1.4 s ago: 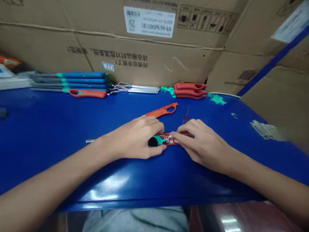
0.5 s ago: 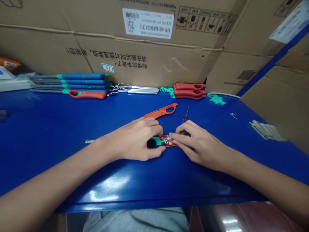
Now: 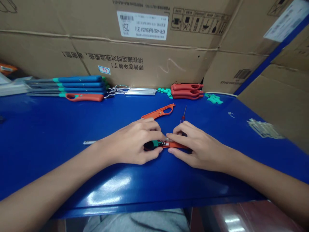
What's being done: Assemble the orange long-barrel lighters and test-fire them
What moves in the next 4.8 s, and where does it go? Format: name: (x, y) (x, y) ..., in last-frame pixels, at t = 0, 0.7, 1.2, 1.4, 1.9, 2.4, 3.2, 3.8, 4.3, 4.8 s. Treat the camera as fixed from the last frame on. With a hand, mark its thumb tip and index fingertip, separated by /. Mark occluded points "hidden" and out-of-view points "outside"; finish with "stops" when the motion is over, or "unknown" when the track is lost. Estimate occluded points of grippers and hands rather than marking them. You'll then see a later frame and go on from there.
left hand: (161, 148)/(164, 145) (160, 147)/(163, 144) (161, 148)/(169, 143) (162, 148)/(169, 145) (162, 149)/(170, 144) (162, 148)/(172, 143) (163, 147)/(171, 137) (163, 147)/(170, 137) (147, 122)/(147, 116) (146, 125)/(143, 122)
right hand: (171, 150)/(167, 142) (175, 148)/(173, 143) (178, 149)/(171, 144) (183, 152)/(170, 145) (185, 138)/(174, 135) (185, 137)/(179, 138) (184, 139)/(180, 139) (184, 139)/(181, 137) (185, 126)/(179, 124) (184, 124)/(181, 123)

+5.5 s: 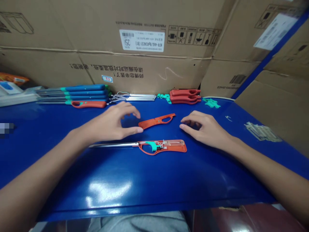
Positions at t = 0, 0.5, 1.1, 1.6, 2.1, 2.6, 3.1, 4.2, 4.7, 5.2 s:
left hand: (143, 130)/(139, 121) (137, 145)/(136, 147) (136, 144)/(136, 146) (136, 142)/(137, 143) (137, 141)/(137, 142) (133, 141)/(134, 142) (134, 141)/(134, 142) (136, 143)/(133, 141) (143, 127)/(144, 128) (143, 128)/(142, 125)
right hand: (181, 126)/(180, 125) (177, 153)/(175, 144) (176, 153)/(174, 145) (176, 149)/(174, 142) (176, 150)/(174, 142) (177, 153)/(174, 141) (179, 149)/(175, 141) (181, 145)/(177, 144) (182, 143)/(176, 143) (181, 146)/(175, 144)

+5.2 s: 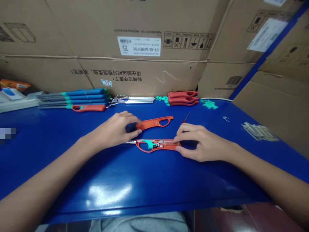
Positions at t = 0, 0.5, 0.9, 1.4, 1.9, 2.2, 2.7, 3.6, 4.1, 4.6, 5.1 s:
orange lighter casing half: (154, 123) (155, 126) (166, 116) (163, 126) (166, 121) (164, 124) (163, 135) (158, 143) stops
left hand: (141, 130)/(141, 127) (139, 119)/(139, 120) (145, 116)/(144, 123) (170, 154)/(174, 154) (142, 123)/(142, 107) (138, 119)/(144, 110) (141, 135)/(141, 134) (133, 143)/(135, 144) stops
right hand: (179, 148)/(173, 145) (178, 140)/(173, 136) (179, 133)/(176, 127) (168, 146)/(160, 124) (178, 135)/(170, 118) (180, 134)/(171, 120) (178, 140)/(172, 128) (172, 152)/(166, 140) (172, 151)/(165, 138) (173, 150)/(166, 140) (173, 153)/(167, 141)

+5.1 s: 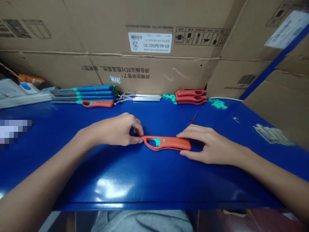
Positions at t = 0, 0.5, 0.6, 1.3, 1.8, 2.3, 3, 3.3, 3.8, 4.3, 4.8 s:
orange lighter body with metal barrel: (164, 146) (165, 146) (165, 146) (165, 144) (165, 144) (165, 143) (167, 138) (169, 137) (170, 135) (175, 141) (174, 142)
orange lighter casing half: (166, 142) (166, 142) (167, 142) (166, 142) (166, 142) (167, 141) (169, 140) (171, 138) (173, 139) (177, 144) (176, 145)
left hand: (141, 140)/(143, 140) (141, 140)/(142, 141) (141, 140)/(142, 140) (142, 141)/(143, 141) (143, 142)/(142, 142) (146, 144)/(151, 139) (158, 137)/(153, 138) (160, 134)/(155, 135) (165, 132)/(163, 135) (172, 136)/(169, 137) (172, 136)/(168, 138)
right hand: (182, 152)/(176, 139) (183, 151)/(177, 141) (183, 151)/(177, 141) (184, 147)/(178, 142) (182, 146)/(177, 143) (183, 147)/(176, 138) (180, 144)/(182, 144) (178, 144)/(175, 135) (174, 148)/(168, 137) (179, 157)/(170, 145) (179, 157)/(173, 146)

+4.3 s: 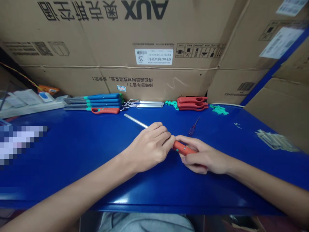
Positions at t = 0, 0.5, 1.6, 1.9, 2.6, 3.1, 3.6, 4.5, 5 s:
orange lighter casing half: (179, 148) (179, 149) (178, 148) (178, 145) (177, 149) (176, 144) (174, 144) (175, 144) (177, 146)
left hand: (174, 141)/(172, 142) (175, 141)/(171, 143) (172, 140)/(170, 142) (171, 138)/(170, 140) (172, 142)/(168, 142) (169, 139)/(166, 139) (167, 140)/(164, 142) (166, 140)/(164, 143) (170, 139)/(168, 141)
right hand: (181, 161)/(173, 149) (181, 160)/(176, 150) (181, 161)/(169, 145) (180, 150)/(171, 142) (184, 149)/(182, 149) (182, 147)/(180, 147) (181, 147)/(179, 147) (180, 145)/(178, 143) (180, 149)/(173, 146)

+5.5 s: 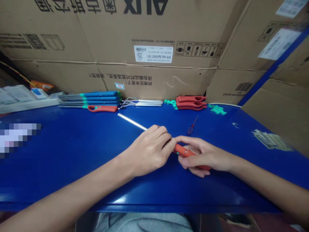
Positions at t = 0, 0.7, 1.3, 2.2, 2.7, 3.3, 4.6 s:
orange lighter body with metal barrel: (178, 148) (180, 152) (178, 148) (180, 149) (180, 149) (184, 151) (180, 153)
orange lighter casing half: (180, 151) (183, 155) (181, 151) (182, 151) (182, 151) (187, 153) (182, 152)
left hand: (173, 143)/(172, 143) (177, 147)/(175, 146) (178, 150)/(184, 152) (181, 154)/(184, 156) (180, 153)/(183, 155) (173, 150)/(185, 149) (159, 147)/(165, 148)
right hand: (179, 163)/(169, 145) (180, 167)/(175, 153) (183, 166)/(175, 152) (182, 164)/(165, 145) (181, 166)/(166, 147) (181, 162)/(166, 142) (172, 160)/(170, 149)

